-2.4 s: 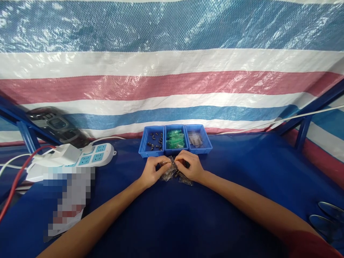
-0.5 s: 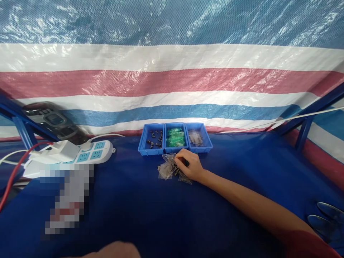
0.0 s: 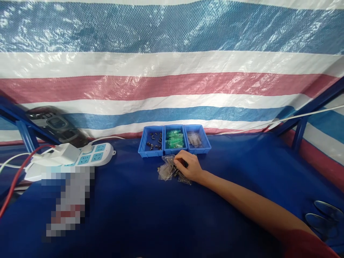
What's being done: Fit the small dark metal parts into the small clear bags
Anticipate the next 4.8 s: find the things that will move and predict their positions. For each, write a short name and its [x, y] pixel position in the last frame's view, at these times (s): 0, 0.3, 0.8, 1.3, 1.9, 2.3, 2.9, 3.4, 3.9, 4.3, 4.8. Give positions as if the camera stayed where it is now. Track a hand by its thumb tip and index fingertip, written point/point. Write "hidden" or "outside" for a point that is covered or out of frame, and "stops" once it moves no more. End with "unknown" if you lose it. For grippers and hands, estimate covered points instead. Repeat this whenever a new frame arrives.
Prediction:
right hand: [177, 161]/[176, 163] [177, 161]/[176, 163] [177, 159]/[175, 161] [175, 159]/[175, 160] [177, 158]/[175, 159] [177, 158]/[173, 157] stops

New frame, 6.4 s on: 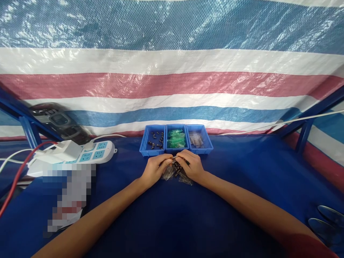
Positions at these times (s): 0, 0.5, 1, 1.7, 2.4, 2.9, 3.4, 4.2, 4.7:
left hand: [171, 161]/[174, 160] [174, 163]/[175, 160] [173, 163]/[176, 162] [172, 161]/[175, 164] [171, 159]/[170, 167] [170, 158]/[166, 171] [172, 161]/[174, 160] stops

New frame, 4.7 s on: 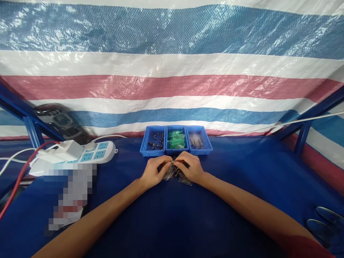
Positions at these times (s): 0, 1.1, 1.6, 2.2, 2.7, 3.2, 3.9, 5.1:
small clear plastic bag: [173, 163] [174, 165] [174, 163] [174, 162] [174, 160] [174, 158] [176, 156] [186, 170]
right hand: [176, 163]/[175, 164] [177, 164]/[176, 168] [180, 160]/[178, 165] [179, 162]/[176, 164] [177, 164]/[176, 166] [179, 161]/[178, 164] [181, 159]/[183, 165] [188, 166]/[188, 168]

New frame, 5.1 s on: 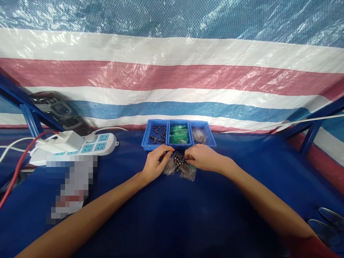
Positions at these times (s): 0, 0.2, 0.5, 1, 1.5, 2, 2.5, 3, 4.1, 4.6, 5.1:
small dark metal part: hidden [178, 169] [175, 167] [176, 154] stops
left hand: [170, 154]/[174, 152] [170, 154]/[173, 152] [169, 154]/[173, 152] [171, 154]/[173, 151] [174, 157]/[176, 152] [174, 156]/[174, 151] [173, 156]/[174, 155] [172, 156]/[173, 162] [174, 159]/[176, 155] [171, 156]/[174, 152] [173, 158]/[172, 150]
right hand: [189, 162]/[189, 163] [181, 173]/[182, 172] [178, 172]/[178, 173] [178, 155]/[178, 154] [180, 153]/[176, 154] [181, 152]/[179, 156] [181, 154]/[179, 157] [176, 160]/[175, 157] [179, 156]/[177, 157] [181, 155]/[177, 157] [177, 158]/[175, 156]

